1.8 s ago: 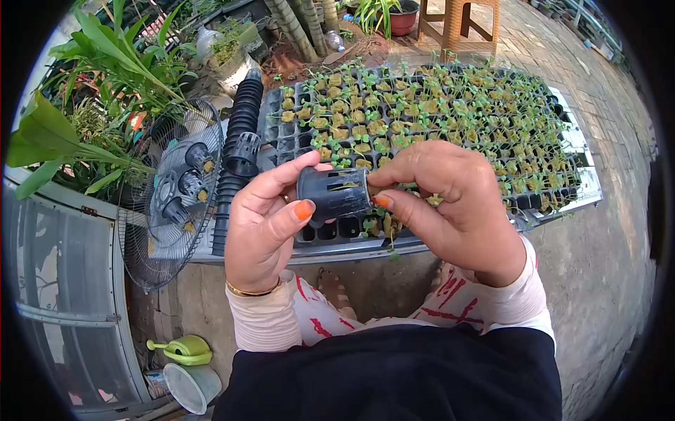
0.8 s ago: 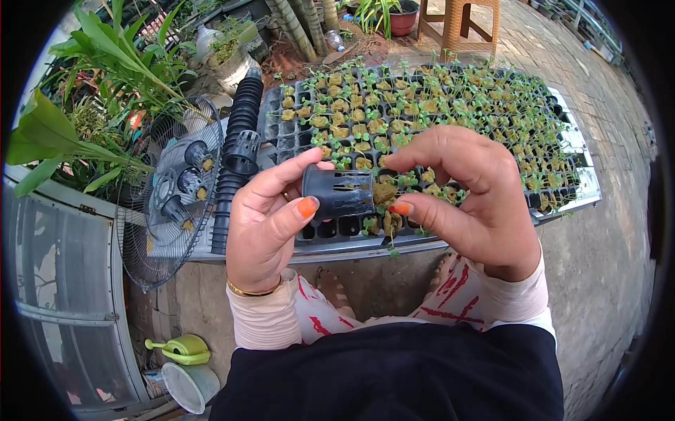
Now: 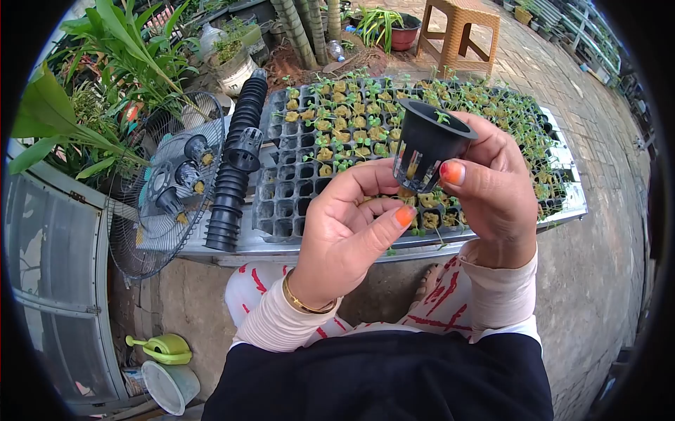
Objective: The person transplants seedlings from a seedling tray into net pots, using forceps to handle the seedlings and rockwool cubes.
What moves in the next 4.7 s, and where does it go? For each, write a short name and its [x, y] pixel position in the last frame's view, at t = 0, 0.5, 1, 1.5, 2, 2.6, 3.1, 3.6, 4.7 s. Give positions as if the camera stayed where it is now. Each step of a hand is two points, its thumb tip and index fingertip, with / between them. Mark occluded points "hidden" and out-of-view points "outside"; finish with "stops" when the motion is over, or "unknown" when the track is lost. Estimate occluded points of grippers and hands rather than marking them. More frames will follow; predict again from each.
black slotted net pot: [428, 145] [409, 151] [407, 145] [377, 149] [170, 169] [177, 200] [175, 203] stops
black slotted net pot: [246, 149] [246, 149] [246, 149] [246, 149] [246, 149] [246, 149] [248, 156] [266, 179] [281, 190]
seedling in rockwool cube: [408, 193] [392, 192] [389, 189] [368, 193] [185, 198] hidden hidden hidden hidden
left hand: [407, 219]/[399, 170] [388, 209]/[380, 187] [381, 204]/[373, 183] [358, 207]/[353, 180] [101, 216]/[138, 168] [136, 203]/[164, 226] [178, 196]/[164, 187] [274, 190]/[240, 138] [296, 215]/[286, 154]
right hand: [441, 171]/[423, 121] [421, 176]/[416, 118] [412, 166]/[416, 120] [387, 164]/[393, 118] [161, 189]/[185, 162] [176, 216]/[194, 198] [237, 155]/[239, 130] [261, 150]/[262, 135] [402, 170]/[409, 171]

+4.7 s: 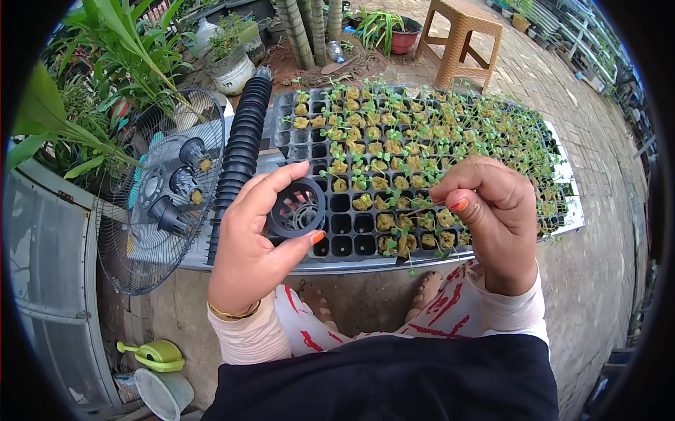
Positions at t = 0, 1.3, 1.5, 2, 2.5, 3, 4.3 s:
black slotted net pot: [296, 208] [309, 212] [308, 209] [313, 213] stops
seedling in rockwool cube: [362, 182] [362, 182] [362, 182] [362, 182] [362, 182] [330, 156] [304, 113]
thin stick-like forceps: [424, 209] [364, 142] [344, 137] [346, 149] [345, 156] [348, 145] [375, 103]
left hand: [313, 236]/[305, 169] [317, 249]/[318, 179] [319, 246]/[317, 166] [269, 232]/[277, 165] [289, 170]/[299, 151] [315, 164]/[326, 150] [289, 122]/[288, 124]
right hand: [439, 198]/[442, 197] [377, 131]/[377, 131] [351, 124]/[356, 126] [353, 138]/[358, 139] [350, 142]/[362, 146] [354, 125]/[368, 140] [385, 81]/[391, 101]

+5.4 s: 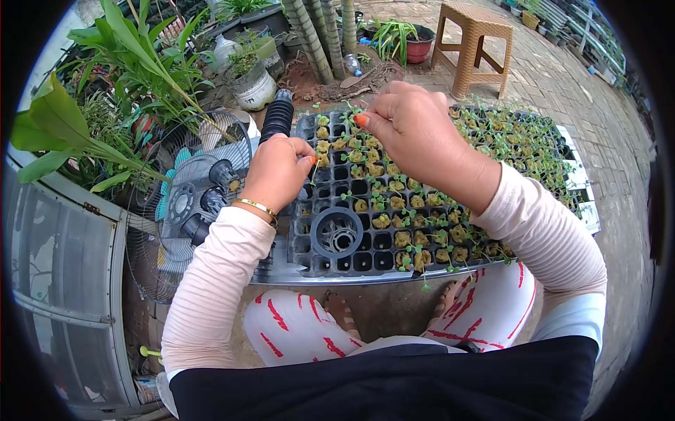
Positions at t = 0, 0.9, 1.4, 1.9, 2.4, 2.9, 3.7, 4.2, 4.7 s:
thin stick-like forceps: [351, 135] [327, 149] [327, 150] [326, 151] [329, 152] [334, 147] [333, 156] [328, 150] [330, 132]
left hand: [309, 163]/[308, 157] [306, 168]/[310, 152] [313, 163]/[317, 152] [304, 161]/[313, 157] [302, 177]/[312, 157] [311, 169]/[323, 166] [302, 164]/[306, 151] [299, 168]/[295, 159] [315, 169]/[319, 153]
right hand: [365, 118]/[380, 124] [339, 133]/[345, 132] [336, 149]/[340, 147] [335, 133]/[339, 131] [342, 133]/[346, 132] [347, 130]/[353, 131] [344, 141]/[354, 141] [337, 135]/[346, 142] [332, 118]/[342, 124]

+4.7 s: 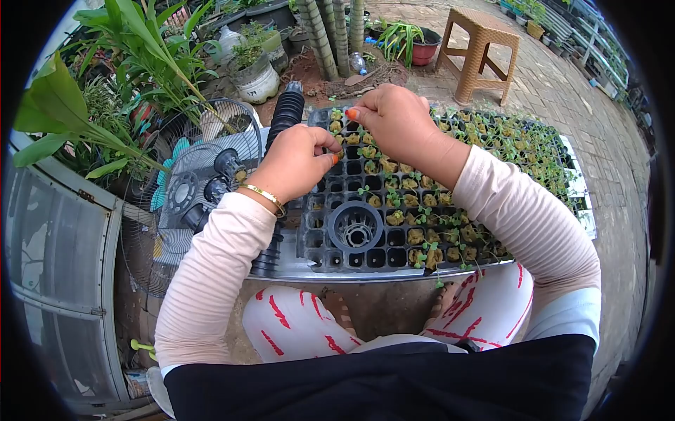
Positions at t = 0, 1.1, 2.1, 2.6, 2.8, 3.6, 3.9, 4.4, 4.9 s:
seedling in rockwool cube: [374, 199] [374, 199] [374, 199] [374, 199] [374, 199] [372, 198] [376, 198] [360, 160] [444, 169]
thin stick-like forceps: [347, 126] [505, 138] [388, 194] [381, 188] [384, 181] [387, 180] [393, 179] [494, 120] [546, 190]
left hand: [329, 162]/[333, 147] [313, 166]/[318, 155] [355, 199]/[367, 180] [356, 198]/[367, 184] [357, 198]/[370, 184] [360, 207]/[369, 188] [362, 205]/[364, 189] [349, 165]/[351, 155] [435, 173]/[437, 156]
right hand: [351, 113]/[359, 120] [549, 131]/[526, 140] [401, 179]/[400, 175] [388, 172]/[394, 174] [391, 163]/[400, 171] [388, 158]/[398, 172] [397, 157]/[408, 172] [520, 116]/[493, 117] [561, 156]/[546, 137]

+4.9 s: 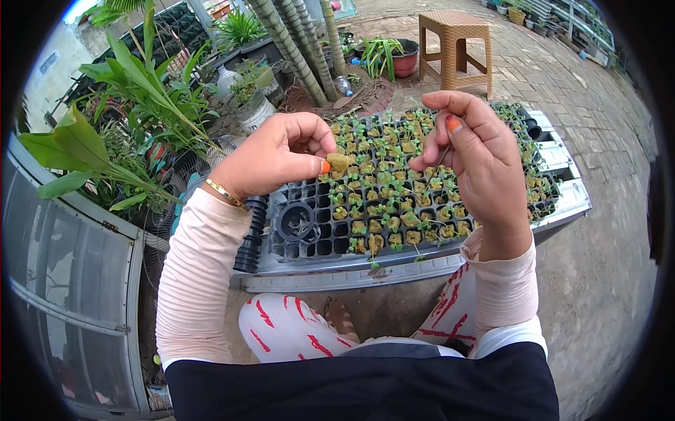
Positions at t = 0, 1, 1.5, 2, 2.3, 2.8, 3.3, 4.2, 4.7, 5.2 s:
black slotted net pot: [296, 222] [305, 230] [288, 192] [296, 199] [302, 205] [313, 209] [312, 209] [314, 209] [304, 209] [308, 210]
seedling in rockwool cube: [339, 163] [415, 150] [389, 160] [347, 204] [351, 204] [339, 212] [340, 213] [346, 217] [341, 212] [344, 208]
left hand: [327, 168]/[332, 154] [316, 247]/[320, 194] [257, 182]/[282, 159] [259, 186]/[298, 165] [266, 194]/[303, 168] [292, 199]/[313, 171] [298, 202]/[311, 170] [311, 208]/[310, 168] [309, 217]/[295, 163] [323, 236]/[287, 162]
right hand: [451, 116]/[426, 104] [423, 153]/[417, 126] [396, 174]/[397, 124] [353, 223]/[348, 172] [358, 219]/[350, 176] [353, 220]/[334, 194] [351, 218]/[329, 200] [352, 225]/[343, 208] [352, 220]/[351, 205] [355, 221]/[356, 196]

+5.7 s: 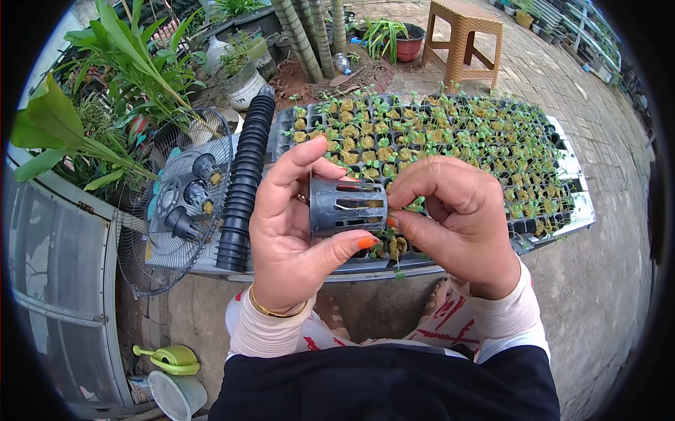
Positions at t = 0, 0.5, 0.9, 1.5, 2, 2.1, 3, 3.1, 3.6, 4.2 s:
black slotted net pot: [348, 205] [352, 222] [388, 208] [414, 172] [412, 171] [419, 167] [182, 197] [147, 209] [149, 246] [172, 226]
seedling in rockwool cube: [384, 207] [355, 222] [389, 216] [407, 205] [407, 203] [409, 203] [195, 196] [155, 209] [164, 263] [187, 242]
left hand: [378, 248]/[317, 140] [394, 246]/[308, 164] [401, 248]/[307, 151] [396, 228]/[385, 202] [395, 227]/[394, 209] [383, 225]/[382, 193] [159, 236]/[159, 191] [133, 233]/[134, 202] [148, 240]/[149, 237] [154, 237]/[138, 230]
right hand: [397, 224]/[397, 201] [392, 254]/[370, 187] [403, 244]/[393, 176] [422, 183]/[420, 149] [407, 189]/[418, 145] [410, 195]/[423, 142] [192, 236]/[199, 179] [152, 237]/[160, 182] [142, 248]/[149, 217] [214, 91]/[226, 114]

